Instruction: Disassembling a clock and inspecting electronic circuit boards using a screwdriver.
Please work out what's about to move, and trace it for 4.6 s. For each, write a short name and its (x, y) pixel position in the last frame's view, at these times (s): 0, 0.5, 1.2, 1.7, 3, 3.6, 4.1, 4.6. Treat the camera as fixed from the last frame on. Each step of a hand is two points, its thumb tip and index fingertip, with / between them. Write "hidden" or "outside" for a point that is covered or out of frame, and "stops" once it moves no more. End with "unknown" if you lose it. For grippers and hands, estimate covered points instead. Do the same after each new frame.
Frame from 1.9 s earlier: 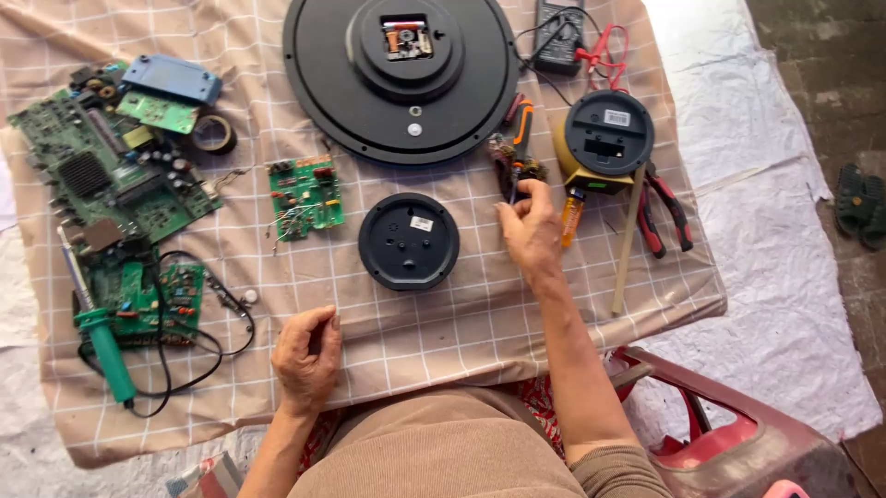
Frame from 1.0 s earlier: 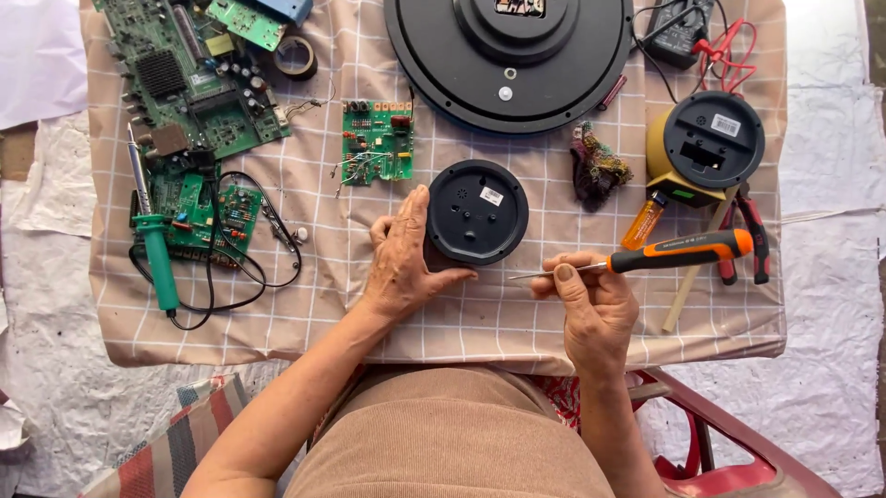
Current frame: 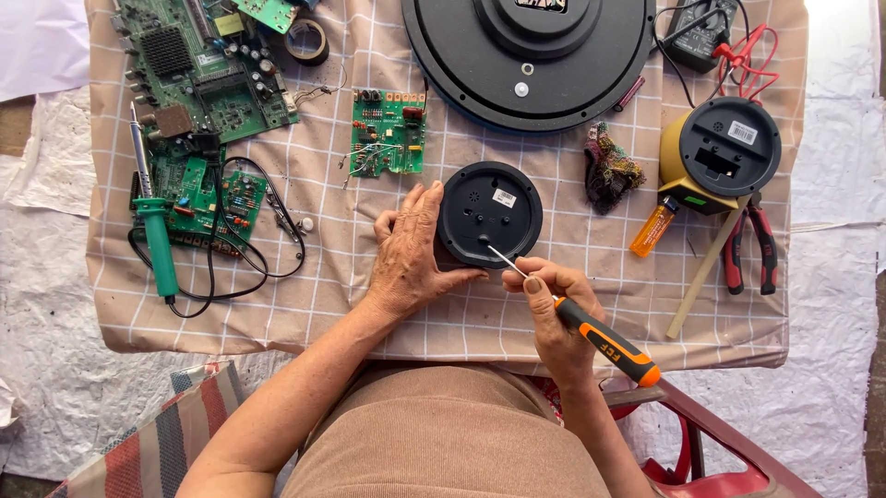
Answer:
orange and black screwdriver: (576, 317) (558, 304) (625, 295) (610, 294) (630, 216) (646, 188) (661, 229) (600, 245)
left hand: (484, 276)/(440, 186) (481, 264)/(436, 185) (481, 261)/(436, 185) (482, 262)/(435, 185) (482, 262)/(433, 181) (482, 262)/(433, 181) (481, 265)/(431, 181) (501, 273)/(490, 154)
right hand: (532, 274)/(532, 278) (513, 264)/(516, 261) (573, 263)/(566, 266) (561, 264)/(553, 263) (583, 187)/(575, 192) (604, 166)/(587, 177) (620, 184)/(607, 184) (584, 202)/(585, 202)

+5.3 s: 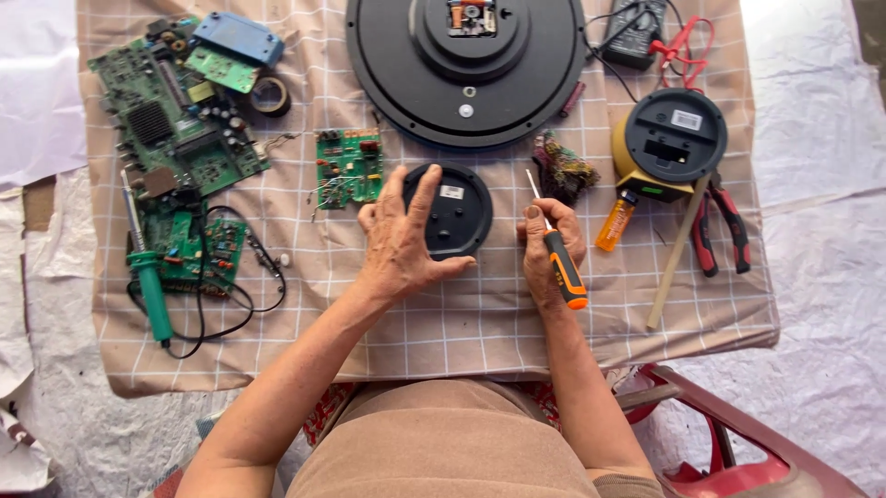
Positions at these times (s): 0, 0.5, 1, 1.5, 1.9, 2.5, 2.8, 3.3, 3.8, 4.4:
orange and black screwdriver: (554, 242) (556, 242) (552, 242) (549, 240) (548, 241) (552, 243) (550, 242) (555, 234) (496, 105) (492, 124)
small round black clock: (446, 210) (438, 192) (433, 200) stops
small green circuit board with white wires: (349, 167) (349, 167) (349, 167) (350, 168) (317, 168) (319, 155) (338, 155) stops
left hand: (470, 265)/(435, 165) (462, 249)/(423, 148) (334, 180)/(299, 157) (337, 178)/(309, 156) (304, 188)/(296, 172) (286, 171)/(287, 159) (312, 171)/(310, 153) (312, 171)/(314, 154) (307, 172)/(312, 156) (304, 168)/(310, 152)
right hand: (534, 205)/(537, 204) (536, 206)/(540, 203) (530, 206)/(533, 205) (526, 206)/(531, 205) (523, 206)/(529, 203) (531, 203)/(532, 204) (526, 206)/(531, 203) (528, 193)/(524, 187) (424, 136)/(458, 116) (507, 121)/(494, 97)

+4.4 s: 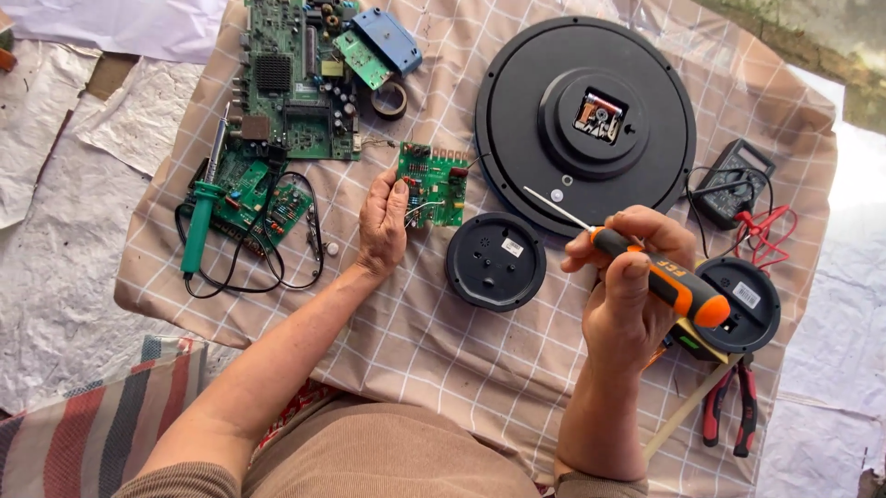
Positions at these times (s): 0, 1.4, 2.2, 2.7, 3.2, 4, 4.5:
orange and black screwdriver: (623, 252) (545, 225) (542, 222) (547, 219) (537, 220) (534, 224) (533, 227)
right hand: (646, 262)/(631, 225) (559, 221)/(577, 222) (550, 219)/(570, 216) (554, 219)/(575, 215) (542, 221)/(563, 216) (538, 223)/(561, 218) (533, 225)/(557, 220)

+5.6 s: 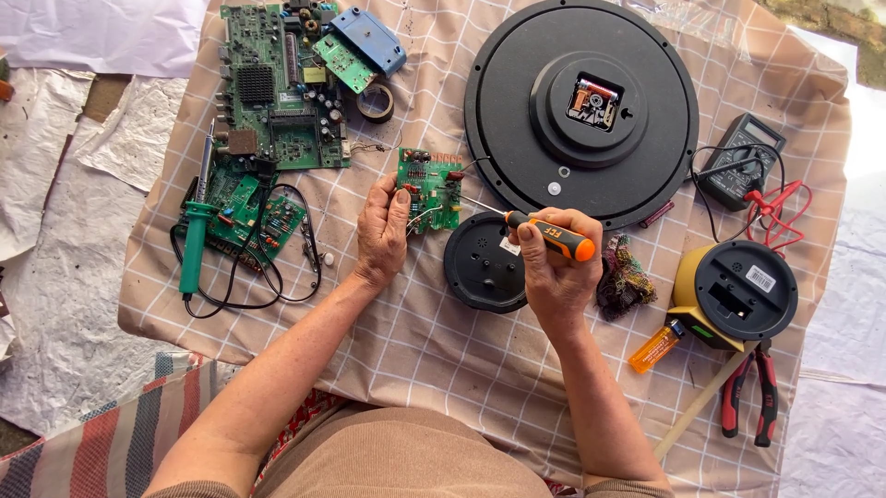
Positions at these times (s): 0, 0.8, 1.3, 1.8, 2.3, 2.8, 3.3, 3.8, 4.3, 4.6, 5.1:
orange and black screwdriver: (526, 224) (523, 229) (529, 223) (527, 225) (527, 226) (526, 227) (534, 222) (536, 220) (572, 224) (567, 349) outside
small green circuit board with white wires: (428, 190) (428, 189) (429, 190) (428, 189) (428, 189) (427, 190) (428, 191) (429, 190) (426, 192) (388, 187) (427, 320)
left hand: (401, 190)/(406, 175) (399, 190)/(404, 176) (401, 191)/(406, 176) (400, 191)/(405, 176) (401, 192)/(406, 175) (400, 191)/(405, 175) (401, 192)/(406, 176) (400, 191)/(405, 175) (398, 191)/(405, 175) (362, 208)/(353, 161) (394, 343)/(410, 291)
right hand: (524, 226)/(549, 218) (521, 229)/(546, 218) (527, 226)/(550, 218) (523, 228)/(548, 219) (521, 228)/(547, 220) (518, 228)/(544, 218) (534, 222)/(558, 213) (536, 218)/(561, 213) (576, 232)/(610, 224) (564, 386)/(606, 378) outside

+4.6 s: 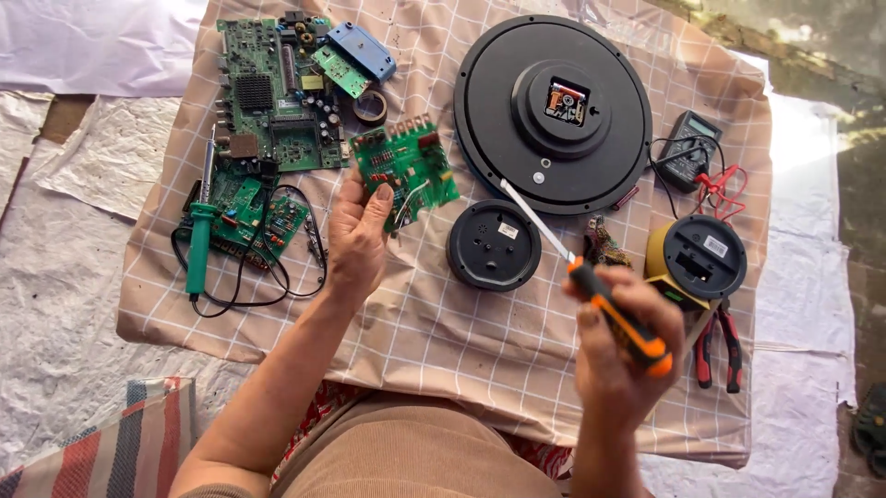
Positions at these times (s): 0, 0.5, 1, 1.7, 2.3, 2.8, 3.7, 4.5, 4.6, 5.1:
orange and black screwdriver: (587, 279) (552, 419) (546, 414) (543, 423) (591, 421) (646, 466) (588, 385) (576, 362) (574, 359) (597, 378)
small green circuit board with white wires: (407, 169) (453, 282) (458, 298) (464, 310) (477, 321) (471, 316) (485, 328) (489, 332) (488, 329) (483, 320)
left hand: (385, 188)/(373, 148) (426, 304)/(435, 259) (431, 324)/(439, 276) (436, 336)/(444, 286) (446, 346)/(457, 297) (442, 339)/(452, 293) (452, 350)/(465, 302) (454, 357)/(468, 310) (451, 353)/(461, 305) (453, 350)/(459, 301)
right hand: (587, 311)/(622, 296) (570, 468)/(597, 446) (558, 456)/(586, 442) (564, 471)/(590, 450) (614, 465)/(638, 450) outside/(710, 489) (633, 417)/(629, 396) (627, 385)/(617, 371) (627, 383)/(614, 368) (646, 411)/(637, 393)

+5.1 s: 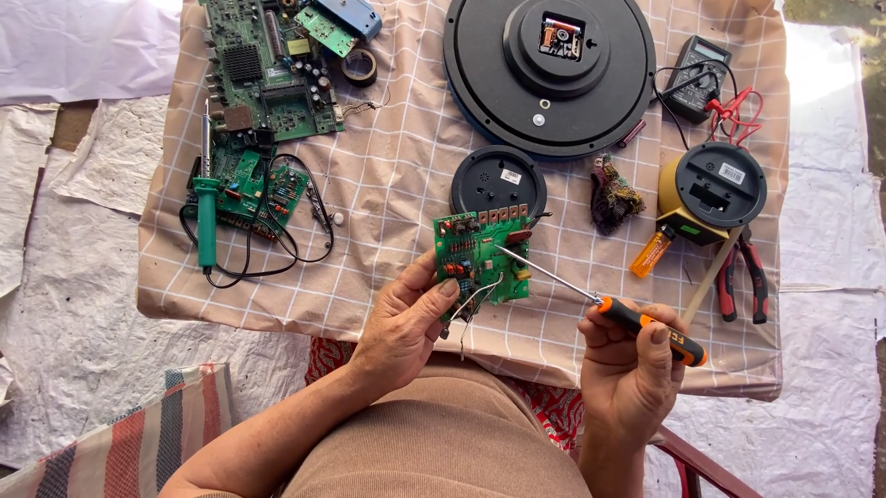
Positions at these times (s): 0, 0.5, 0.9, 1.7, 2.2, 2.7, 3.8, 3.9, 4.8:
orange and black screwdriver: (605, 304) (592, 294) (589, 291) (612, 304) (594, 293) (603, 328) (595, 335) (600, 330) (609, 336)
small green circuit board with white wires: (483, 256) (491, 260) (491, 260) (475, 245) (478, 246) (471, 232) stops
left hand: (454, 287)/(458, 241) (462, 292)/(471, 245) (462, 293)/(472, 248) (445, 273)/(447, 228) (451, 282)/(454, 234) (441, 260)/(442, 219) stops
right hand: (657, 329)/(648, 315) (649, 315)/(635, 301) (644, 309)/(630, 299) (665, 329)/(656, 314) (647, 310)/(634, 300) (644, 360)/(658, 339) (629, 370)/(644, 348) (632, 367)/(650, 343) (636, 378)/(659, 359)

